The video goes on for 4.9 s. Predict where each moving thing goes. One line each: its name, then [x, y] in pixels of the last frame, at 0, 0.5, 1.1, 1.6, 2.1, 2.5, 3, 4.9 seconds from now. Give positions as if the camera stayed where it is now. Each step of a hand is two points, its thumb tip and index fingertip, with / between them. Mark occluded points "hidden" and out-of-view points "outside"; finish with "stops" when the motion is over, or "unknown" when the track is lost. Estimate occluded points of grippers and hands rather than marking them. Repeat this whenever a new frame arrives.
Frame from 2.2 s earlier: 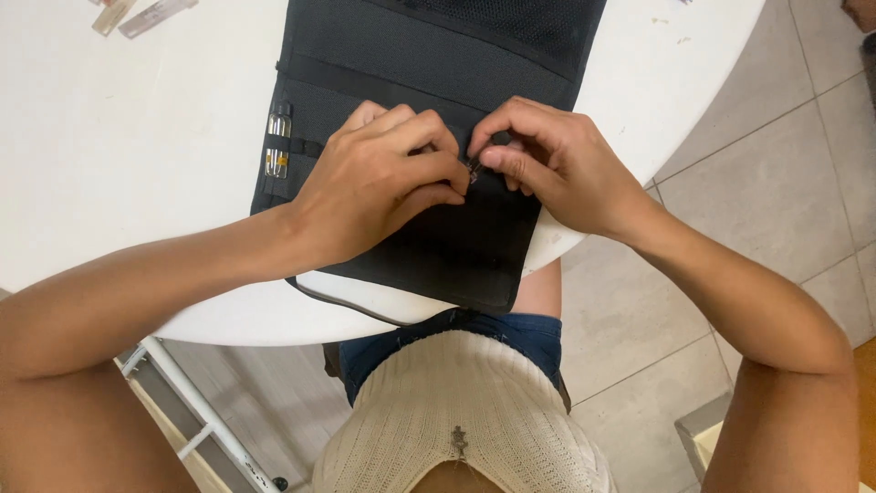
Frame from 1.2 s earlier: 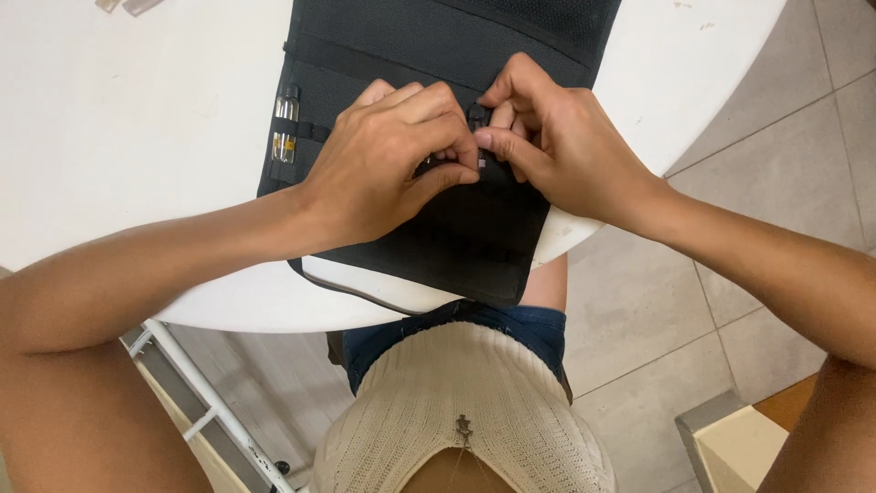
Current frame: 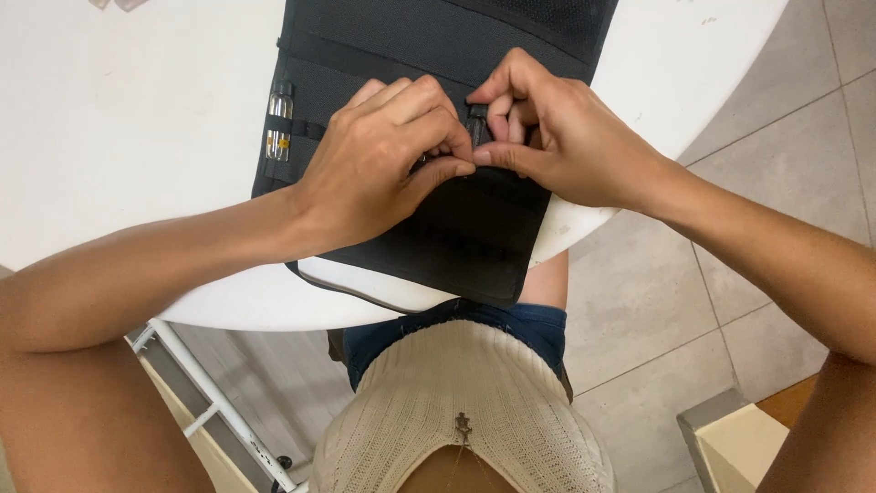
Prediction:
black fabric organizer case: [433, 107] [428, 105] [430, 97] [394, 110] [431, 99] [442, 111] [443, 112] [422, 85]
black-capped vial with brownish label: [476, 126] [481, 135] [466, 179] hidden hidden hidden hidden hidden
black-capped vial with pink label: hidden hidden hidden hidden hidden [523, 147] [507, 160] hidden
left hand: [473, 156]/[457, 154] [469, 153]/[452, 157] [463, 146]/[448, 152] [478, 231]/[479, 185] [487, 199]/[484, 177] [488, 173]/[476, 184] [487, 170]/[488, 172] [479, 214]/[496, 165]
right hand: [477, 155]/[480, 111] [452, 193]/[492, 117] [451, 225]/[475, 147] unknown

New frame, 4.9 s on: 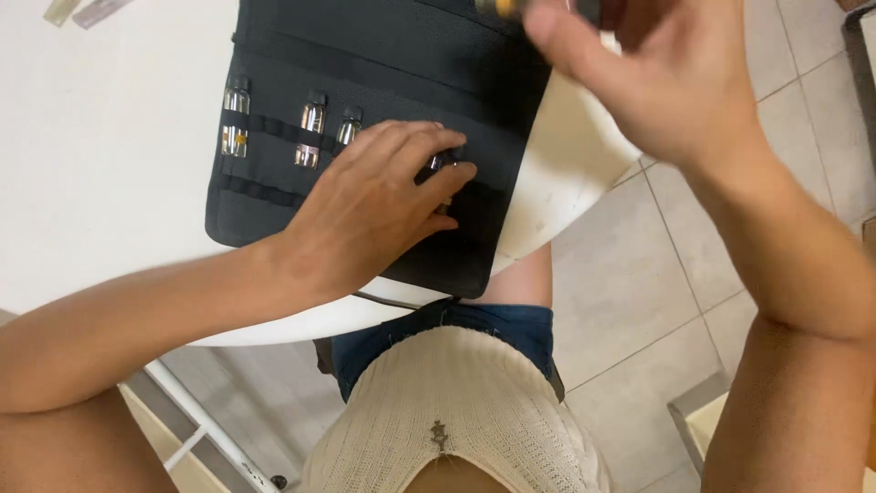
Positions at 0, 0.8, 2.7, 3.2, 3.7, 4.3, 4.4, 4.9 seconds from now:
black fabric organizer case: [383, 96] [400, 105] [370, 79] [382, 100] [382, 100] [392, 96] [395, 94] [400, 99]
black-capped vial with yellow label: [504, 5] [493, 154] hidden hidden hidden hidden hidden hidden
black-capped dark maroon vial: hidden hidden hidden [531, 142] [524, 164] [526, 152] stops
left hand: [450, 221]/[463, 172] [466, 176]/[467, 182] [465, 183]/[481, 167] [502, 158]/[491, 162] [497, 173]/[499, 168] [465, 174]/[463, 211] [460, 170]/[467, 203] [456, 171]/[461, 203]
right hand: [534, 61]/[545, 41] [477, 146]/[474, 152] unknown

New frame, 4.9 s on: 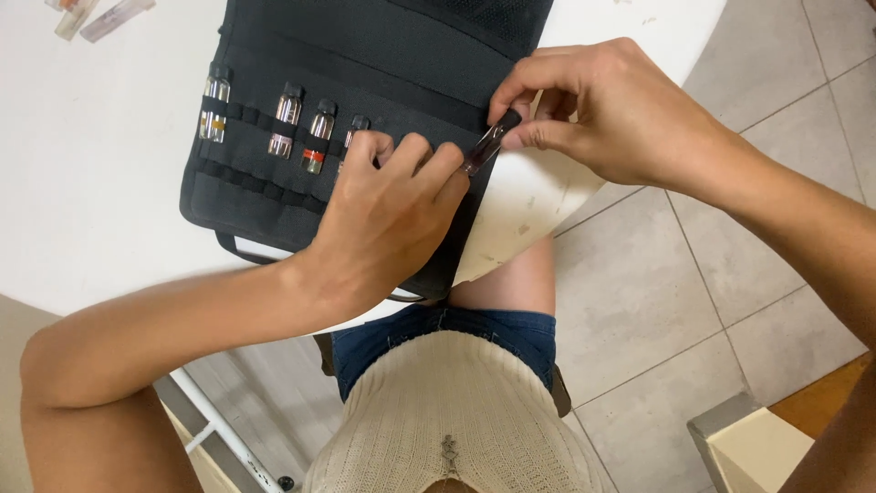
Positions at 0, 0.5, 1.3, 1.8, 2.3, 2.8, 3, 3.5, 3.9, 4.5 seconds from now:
black fabric organizer case: [367, 89] [361, 88] [359, 90] [286, 99] [286, 99] [357, 82] [356, 76] [356, 78] [363, 81] [353, 80]
black-capped dark maroon vial: [490, 142] [475, 145] [457, 168] [446, 193] stops
left hand: [427, 164]/[433, 197] [457, 163]/[446, 176] [457, 157]/[441, 172] outside [371, 14]/outside [375, 148]/[359, 156] [377, 151]/[365, 153] [344, 131]/[369, 149] [379, 145]/[371, 144] [378, 135]/[364, 138]
right hand: [502, 144]/[492, 121] [477, 150]/[470, 137] [462, 174]/[459, 149] [481, 161]/[468, 103] [323, 70]/[339, 8] [395, 98]/[386, 96] [387, 125]/[378, 105] [396, 109]/[385, 93] [391, 130]/[387, 114] [404, 132]/[389, 112]

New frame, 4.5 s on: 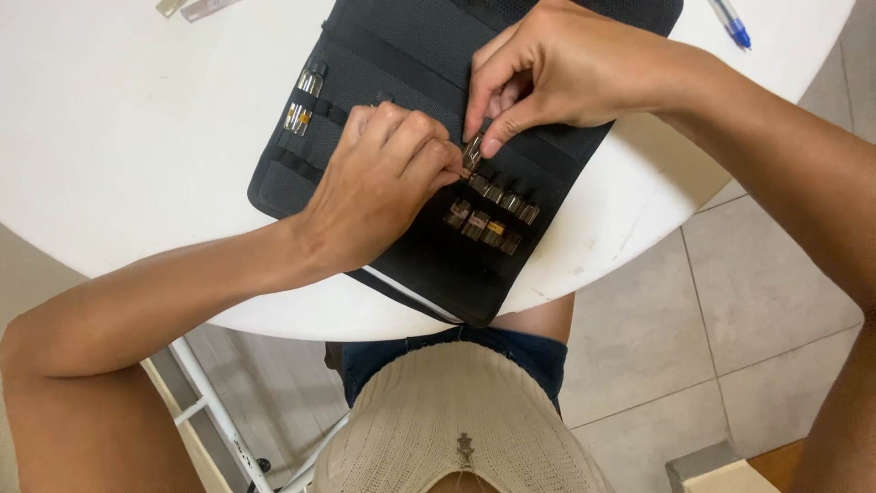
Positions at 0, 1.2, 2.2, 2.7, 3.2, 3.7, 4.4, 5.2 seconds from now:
black fabric organizer case: [458, 110] [456, 97] [422, 100] [433, 113] [448, 126] [448, 126] [460, 115] [450, 111]
black-capped amber vial: [471, 155] [454, 186] [450, 198] stops
black-capped red vial: hidden hidden hidden hidden hidden [352, 106] [365, 84] [369, 93]
left hand: [459, 159]/[447, 160] [456, 153]/[449, 158] [430, 168]/[426, 156] [423, 187]/[432, 161] [388, 151]/[392, 142] [349, 110]/[359, 141] [363, 128]/[354, 108] [349, 112]/[344, 114]
right hand: [487, 161]/[475, 139] [471, 166]/[462, 162] unknown

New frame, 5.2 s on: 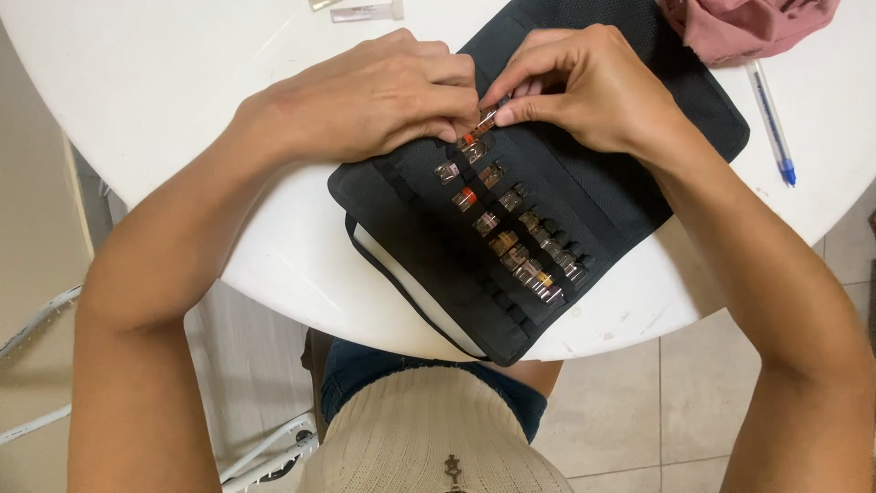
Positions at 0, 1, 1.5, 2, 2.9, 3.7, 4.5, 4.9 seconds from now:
black-capped red vial: [483, 123] [447, 152] stops
black-capped vial with orange label: hidden hidden hidden hidden [669, 243] [543, 265] [428, 285] [430, 266]
left hand: [465, 135]/[452, 134] [487, 135]/[472, 116] [516, 243]/[479, 205] [543, 215]/[533, 210] [441, 122]/[414, 145] [429, 235]/[439, 218] [437, 232]/[438, 223] [431, 210]/[437, 223]
right hand: [489, 117]/[484, 102] [482, 56]/[471, 55] outside unknown

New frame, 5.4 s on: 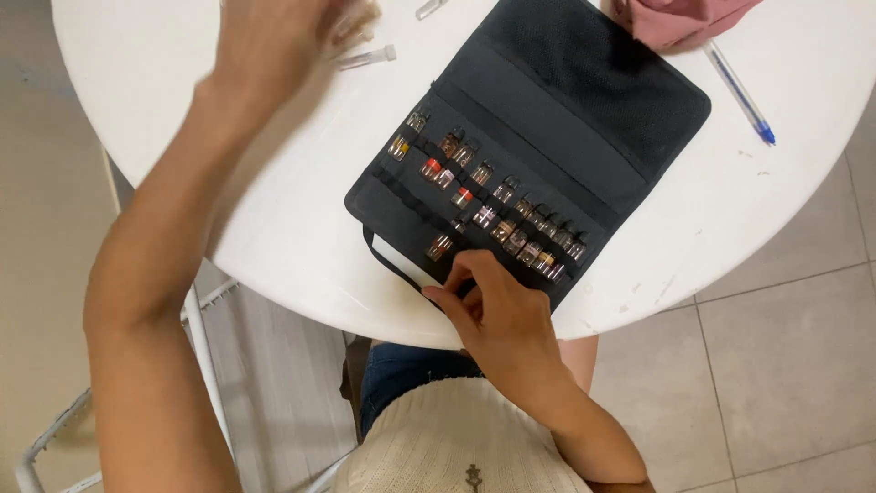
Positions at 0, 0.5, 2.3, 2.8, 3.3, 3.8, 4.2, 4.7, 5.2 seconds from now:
black fabric organizer case: [531, 153] [533, 165] [534, 174] [508, 149] [512, 118] [507, 111] [501, 102] stops
black-capped purple vial: hidden hidden [500, 304] [485, 236] stops
black-capped vial with green label: hidden hidden hidden hidden hidden [464, 231] [462, 224] [453, 227] [457, 213]
right hand: [433, 293]/[454, 283] [521, 297]/[540, 300] [482, 310]/[504, 313] [493, 292]/[507, 290] [511, 216]/[520, 145] [461, 233]/[462, 225] [446, 246]/[448, 229] [438, 248]/[454, 223] [435, 220]/[475, 221]

